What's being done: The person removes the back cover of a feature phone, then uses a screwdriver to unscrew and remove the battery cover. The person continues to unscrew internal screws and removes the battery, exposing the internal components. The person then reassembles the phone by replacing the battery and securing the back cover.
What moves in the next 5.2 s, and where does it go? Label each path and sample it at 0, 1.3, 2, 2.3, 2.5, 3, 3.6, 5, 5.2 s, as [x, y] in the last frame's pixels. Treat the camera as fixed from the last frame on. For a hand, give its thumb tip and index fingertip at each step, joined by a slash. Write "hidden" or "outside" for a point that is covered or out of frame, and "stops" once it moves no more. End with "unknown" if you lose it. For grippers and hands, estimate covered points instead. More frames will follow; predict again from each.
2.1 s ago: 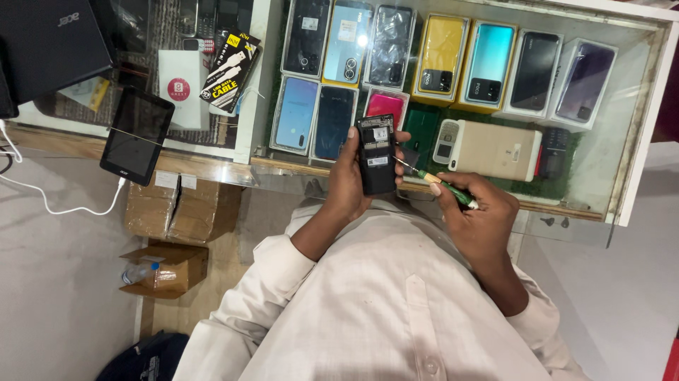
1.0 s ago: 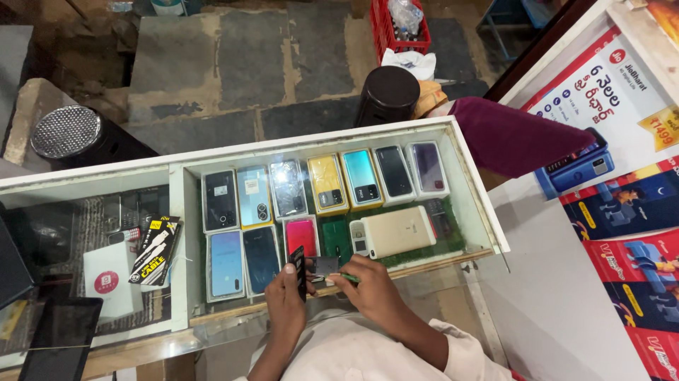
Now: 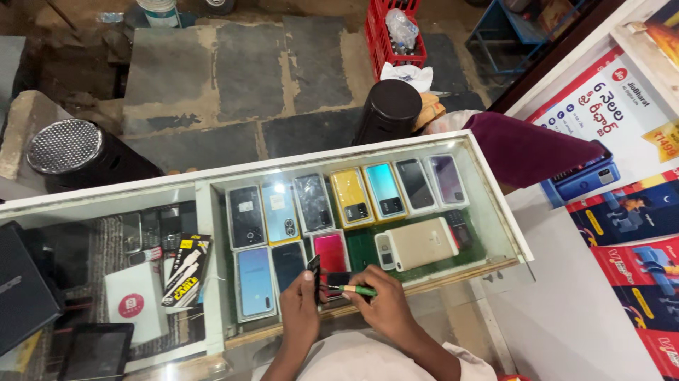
black feature phone: [315, 278] [326, 273] [331, 272] [336, 272] [339, 269] [339, 274] [339, 276] [342, 286] [341, 285]
green-handled screwdriver: [355, 289] [368, 277] [373, 275] [376, 275] [382, 273] [382, 274] [395, 272] [418, 265] [416, 262]
left hand: [308, 272]/[324, 280] [319, 266]/[336, 269] [324, 262]/[340, 265] [330, 261]/[344, 263] [332, 258]/[347, 261] [331, 260]/[348, 262] [326, 253]/[349, 264] [329, 263]/[351, 267] [323, 265]/[346, 255]
right hand: [348, 292]/[356, 288] [365, 279]/[363, 259] [369, 282]/[367, 267] [372, 278]/[370, 267] [375, 275]/[373, 264] [375, 277]/[373, 266] [391, 278]/[392, 269] [413, 265]/[415, 259] [414, 263]/[418, 254]

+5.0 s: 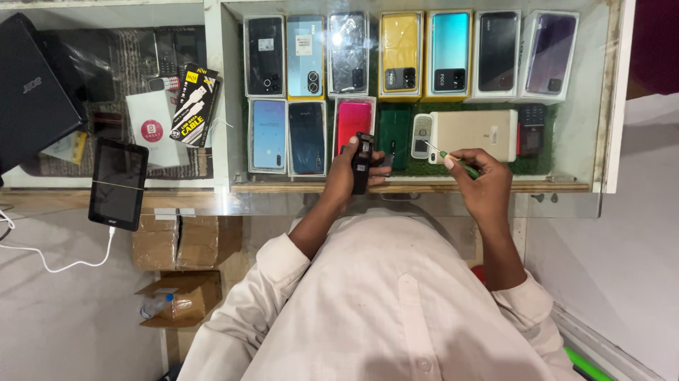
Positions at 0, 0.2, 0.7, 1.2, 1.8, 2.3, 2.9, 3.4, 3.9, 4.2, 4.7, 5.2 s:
black feature phone: [362, 163] [358, 162] [352, 178] [352, 180] [361, 177] [356, 174] [356, 176] [355, 175] [357, 174] [357, 173] [357, 169] [358, 166]
green-handled screwdriver: [454, 162] [452, 158] [419, 164] [413, 166] [413, 167] [401, 163] [410, 163] [410, 158] stops
left hand: [352, 135]/[377, 145] [343, 135]/[374, 131] [326, 138]/[375, 141] [326, 145]/[372, 143] [354, 160]/[373, 151] [349, 159]/[369, 153] [349, 156]/[373, 153] [347, 155]/[369, 153] [350, 155]/[371, 154] [351, 153]/[370, 154] [351, 151]/[370, 152] [355, 148]/[371, 149]
right hand: [448, 160]/[453, 154] [449, 158]/[458, 150] [415, 164]/[420, 155] [409, 162]/[414, 153] [403, 165]/[411, 162] [399, 164]/[405, 168] [406, 162]/[408, 153] [404, 161]/[408, 144] [402, 161]/[406, 149] [400, 163]/[403, 150] [398, 159]/[401, 146] [402, 151]/[399, 151]

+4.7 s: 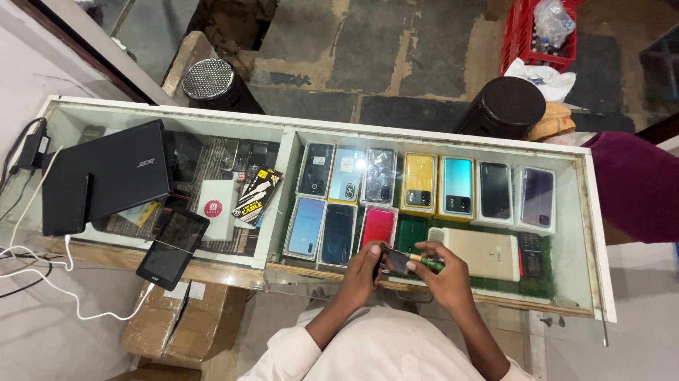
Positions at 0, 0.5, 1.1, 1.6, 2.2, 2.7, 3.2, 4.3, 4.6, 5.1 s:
black feature phone: [378, 264] [379, 261] [382, 262] [397, 266] [396, 266] [381, 279] [383, 271] [381, 271] [382, 267] [383, 263]
green-handled screwdriver: [421, 259] [421, 258] [425, 262] [458, 268] [448, 269] [418, 267] [418, 266] [414, 268] [412, 269] [419, 264]
left hand: [375, 246]/[390, 250] [378, 244]/[391, 248] [388, 249]/[397, 252] [410, 276]/[398, 254] [408, 273]/[403, 245] [374, 240]/[405, 248] [387, 258]/[399, 250] [388, 260]/[390, 260] [388, 259]/[391, 258] [391, 253]/[394, 253]
right hand: [414, 260]/[417, 250] [418, 254]/[414, 254] [420, 259]/[420, 257] [447, 260]/[452, 257] [440, 263]/[443, 259] [416, 266]/[419, 259] [414, 265]/[417, 257] [408, 265]/[418, 266] [406, 267]/[417, 268] [414, 264]/[421, 262]

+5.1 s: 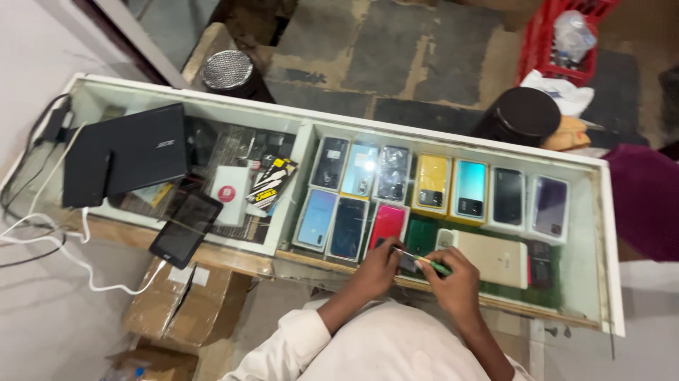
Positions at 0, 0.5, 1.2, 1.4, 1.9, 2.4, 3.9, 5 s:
black feature phone: [390, 259] [390, 260] [393, 259] [392, 258] [398, 253] [404, 254] [398, 257] [367, 264]
green-handled screwdriver: [426, 262] [425, 261] [429, 260] [428, 260] [434, 259] [435, 261] [463, 266] [426, 246]
left hand: [399, 250]/[402, 251] [397, 251]/[402, 252] [400, 250]/[404, 251] [398, 249]/[403, 250] [402, 249]/[404, 251] [407, 241]/[411, 252] [413, 262]/[404, 259] [362, 231]/[375, 228]
right hand: [421, 262]/[429, 260] [423, 261]/[423, 260] [426, 257]/[423, 247] [422, 263]/[425, 245] [427, 259]/[428, 251] [427, 260]/[428, 259] [459, 262]/[461, 262] [424, 248]/[423, 235]

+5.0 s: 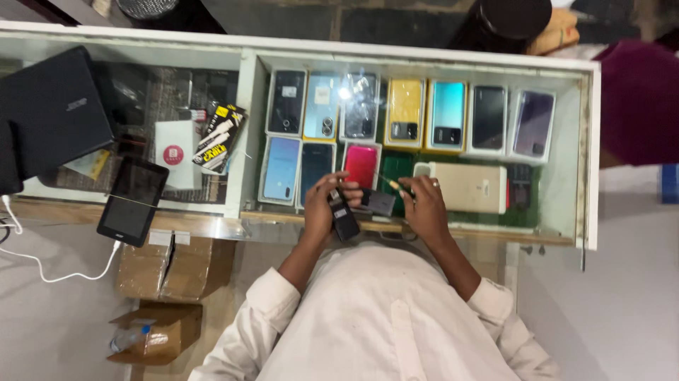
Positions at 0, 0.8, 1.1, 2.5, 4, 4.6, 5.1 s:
black feature phone: [343, 213] [382, 198] [385, 186] [350, 192] [365, 203] [376, 205] [372, 209]
green-handled screwdriver: [401, 189] [392, 207] [388, 216] stops
left hand: [333, 179]/[347, 173] [358, 167]/[380, 159] [379, 178]/[378, 155] [359, 175]/[341, 154] [363, 197]/[367, 167] [389, 213]/[379, 170] [386, 221]/[381, 172]
right hand: [400, 189]/[399, 175] [388, 205]/[388, 189] [388, 175]/[392, 159] [372, 229]/[373, 226] [378, 217]/[382, 214] [387, 196]/[386, 170] [391, 192]/[387, 177]

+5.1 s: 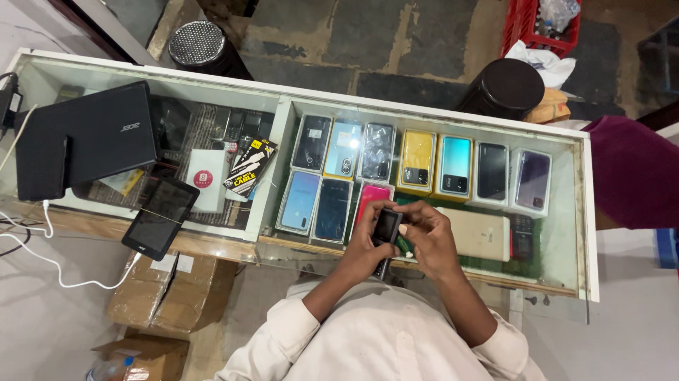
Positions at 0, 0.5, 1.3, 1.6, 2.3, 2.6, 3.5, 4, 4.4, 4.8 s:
black feature phone: [384, 241] [389, 242] [381, 245] [380, 246] [395, 257] [390, 260] [394, 231] [390, 234] [386, 239] [389, 255]
left hand: [397, 253]/[395, 208] [400, 256]/[397, 196] [390, 259]/[385, 191] [388, 261]/[388, 193] [394, 278]/[407, 204] [391, 280]/[408, 206] [399, 250]/[392, 212] [396, 249]/[386, 225] [390, 254]/[383, 227] [390, 272]/[385, 239]
right hand: [402, 228]/[400, 213] [413, 224]/[409, 218] [405, 226]/[398, 220] [406, 226]/[400, 222] [430, 240]/[398, 229] [418, 247]/[395, 234] [414, 242]/[421, 219] [416, 247]/[417, 214] [427, 246]/[417, 226] [423, 254]/[422, 248]

